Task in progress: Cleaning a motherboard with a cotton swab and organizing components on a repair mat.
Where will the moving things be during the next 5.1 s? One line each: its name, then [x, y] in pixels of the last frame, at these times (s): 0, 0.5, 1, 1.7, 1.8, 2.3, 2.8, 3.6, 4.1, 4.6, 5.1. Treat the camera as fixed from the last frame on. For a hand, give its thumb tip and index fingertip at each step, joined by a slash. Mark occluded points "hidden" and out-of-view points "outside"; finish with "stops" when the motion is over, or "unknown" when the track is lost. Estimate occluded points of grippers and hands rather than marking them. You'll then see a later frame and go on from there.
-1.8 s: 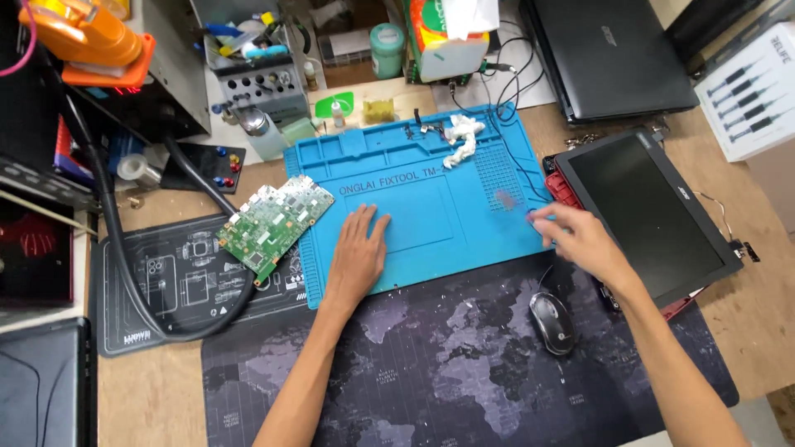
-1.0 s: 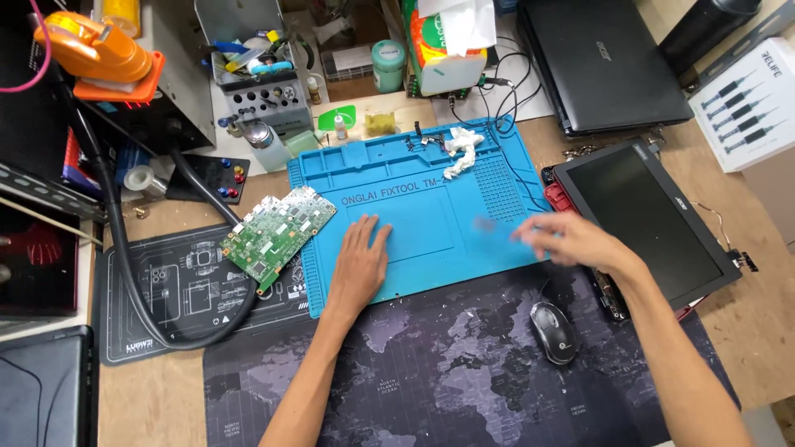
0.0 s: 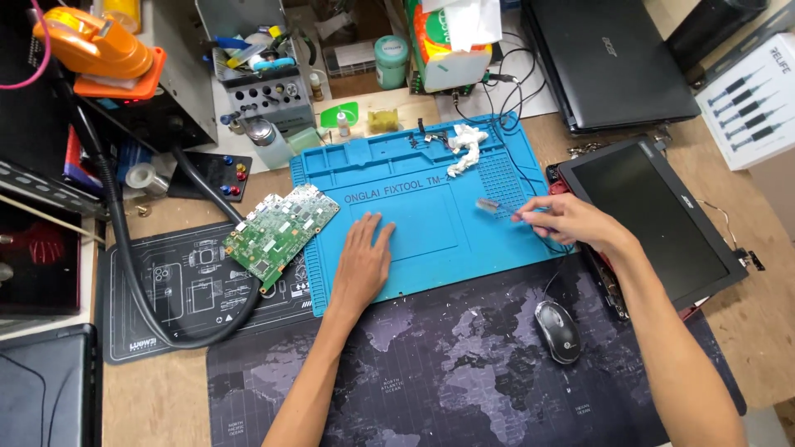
purple toothbrush: [517, 217] [514, 223] [495, 241] [471, 249] [466, 286] [463, 287] [541, 257] [538, 305] [540, 240] [515, 309] [524, 278]
right hand: [525, 216]/[519, 221] [518, 225]/[514, 228] [503, 245]/[496, 246] [481, 266]/[482, 263] [478, 291]/[479, 288] [475, 284]/[472, 282] [551, 262]/[541, 259] [552, 301]/[547, 313] [552, 249]/[544, 247] [529, 306]/[530, 310] [538, 281]/[536, 283]

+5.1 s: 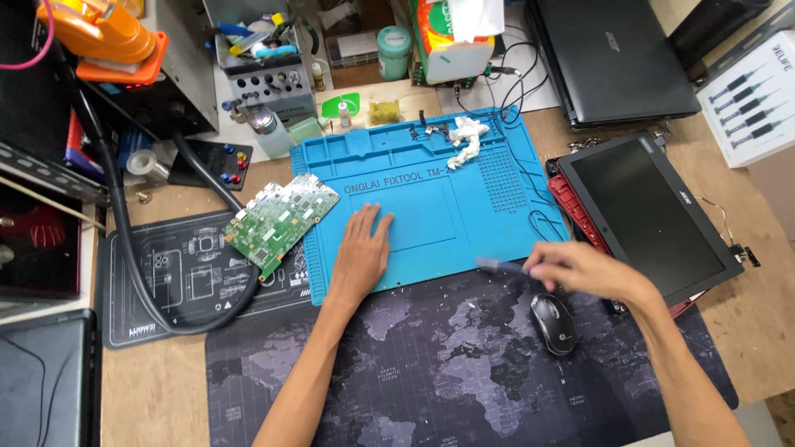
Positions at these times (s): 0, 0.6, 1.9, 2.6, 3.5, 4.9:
purple toothbrush: [522, 269] [482, 266] [436, 291] [442, 302] [550, 247] [571, 205]
black wired mouse: [554, 324] [554, 324] [554, 324] [554, 324] [554, 324] [552, 227]
left hand: [382, 237]/[391, 218] [382, 239]/[391, 219] [382, 235]/[391, 220] [377, 230]/[387, 217] [452, 366]/[450, 315] [538, 349]/[537, 296]
right hand: [536, 273]/[534, 275] [492, 271]/[491, 275] [446, 292]/[445, 294] [454, 294]/[450, 299] [566, 261]/[555, 253] [535, 239]/[573, 220]

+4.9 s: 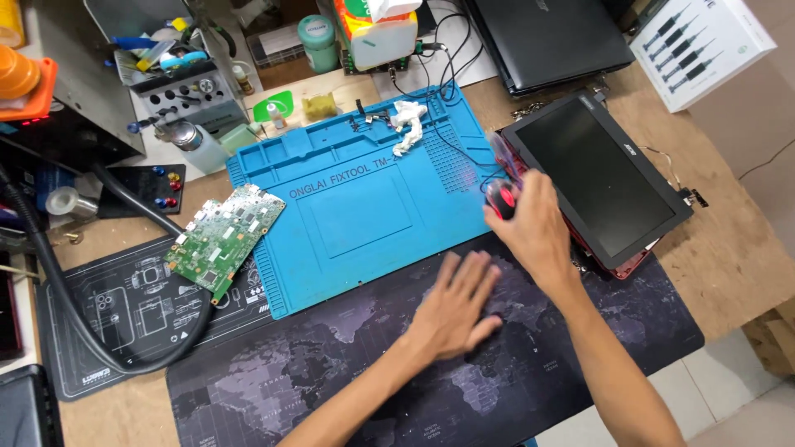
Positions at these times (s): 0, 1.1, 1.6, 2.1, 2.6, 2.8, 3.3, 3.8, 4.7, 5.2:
purple toothbrush: [517, 174] [492, 174] [503, 185] [512, 186] [498, 177] [500, 176] [506, 179] [460, 202] [308, 159] [316, 154]
black wired mouse: [502, 199] [464, 196] stops
left hand: [504, 323]/[498, 270] [530, 361]/[543, 320] [422, 357]/[387, 311] [475, 339]/[455, 281] [474, 333]/[449, 287] [559, 324]/[541, 275] [549, 331]/[535, 278] [496, 304]/[480, 256] [326, 259]/[308, 256] [321, 258]/[308, 255]
right hand: [487, 213]/[520, 189] [461, 204]/[492, 200] [478, 203]/[502, 213] [485, 204]/[494, 194] [471, 198]/[498, 200] [470, 198]/[497, 199] [477, 199]/[500, 199] [464, 210]/[477, 219] [329, 155]/[310, 161] [333, 153]/[318, 156]

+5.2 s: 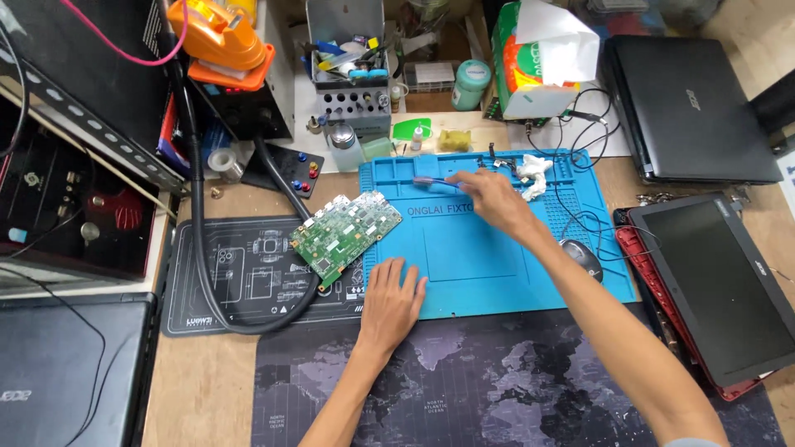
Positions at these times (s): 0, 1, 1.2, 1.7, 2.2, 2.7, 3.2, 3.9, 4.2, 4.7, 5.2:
purple toothbrush: [450, 184] [441, 198] [438, 199] [445, 210] [451, 226] [454, 234] [454, 256] [474, 327] [483, 359] [478, 348] [572, 260]
left hand: [425, 280]/[414, 274] [423, 279]/[413, 273] [423, 278]/[415, 272] [418, 279]/[413, 274] [401, 271]/[401, 270] [384, 266]/[390, 265] [377, 263]/[386, 263] [378, 265]/[389, 267] [375, 264]/[389, 267] [398, 270]/[397, 250] outside
right hand: [466, 188]/[451, 186] [462, 200]/[442, 198] [456, 203]/[436, 197] [453, 203]/[441, 210] [465, 226]/[449, 227] [469, 240]/[450, 236] [471, 261]/[453, 262] [480, 334]/[464, 333] [490, 357]/[476, 365] [481, 343]/[468, 349] [591, 272]/[561, 257]

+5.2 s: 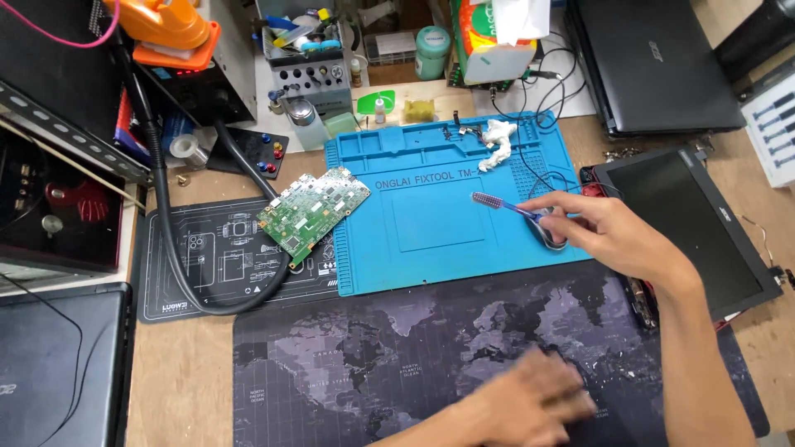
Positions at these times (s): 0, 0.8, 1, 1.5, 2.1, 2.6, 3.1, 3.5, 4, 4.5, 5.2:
purple toothbrush: [527, 214] [510, 198] [513, 199] [404, 171] [268, 49] hidden hidden hidden hidden hidden hidden
green motherboard: [312, 214] [312, 214] [312, 214] [312, 214] [312, 214] [310, 212] [326, 203] [401, 237] [458, 245] [645, 209] [634, 212]
left hand: [566, 436]/[591, 405] [557, 411]/[582, 384] [493, 329]/[501, 319] [373, 227]/[376, 226] [369, 225]/[374, 226] [342, 220]/[351, 220] [334, 224]/[330, 207] [346, 217]/[347, 199] [439, 235]/[440, 241] [457, 234]/[471, 231] [468, 239]/[479, 239]
right hand: [544, 223]/[517, 212] [505, 198]/[508, 194] [513, 199]/[548, 146] [404, 150]/[412, 115] [272, 46]/[272, 35] [305, 144]/[293, 141] [345, 228]/[328, 183] [440, 229]/[417, 223] [442, 282]/[474, 209] [610, 228]/[669, 175] [672, 111]/[637, 140]

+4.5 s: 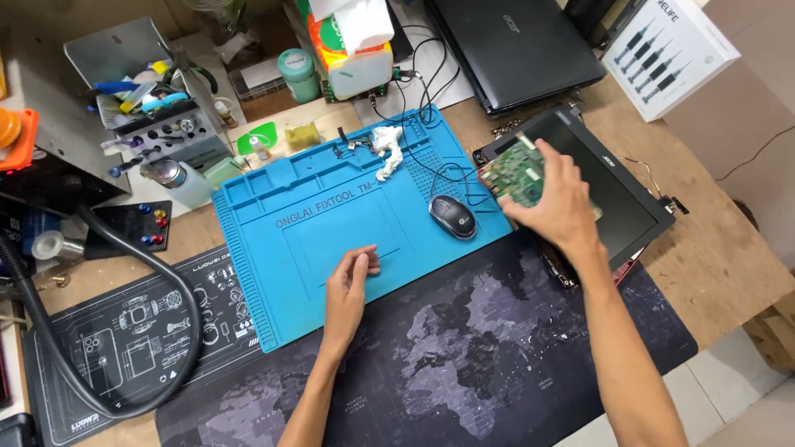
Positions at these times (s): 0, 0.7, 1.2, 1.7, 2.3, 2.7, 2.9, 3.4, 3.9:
closed black Acer laptop: [513, 42] [513, 42] [513, 42] [506, 32] [508, 34] [507, 32] [504, 30] [504, 24] [513, 6]
left hand: [361, 256]/[376, 247] [371, 259]/[385, 253] [370, 258]/[385, 255] [371, 258]/[386, 255] [393, 211]/[408, 214] [481, 94]/[467, 106] [486, 92]/[475, 107] [477, 73]/[476, 97] [478, 62]/[488, 78]
right hand: [505, 207]/[540, 144] [528, 83]/[515, 114] [527, 68]/[528, 81] [527, 68]/[529, 79] [510, 85]/[512, 91] [512, 88]/[516, 103] [516, 86]/[518, 103] [524, 43]/[505, 64] [527, 50]/[526, 33]

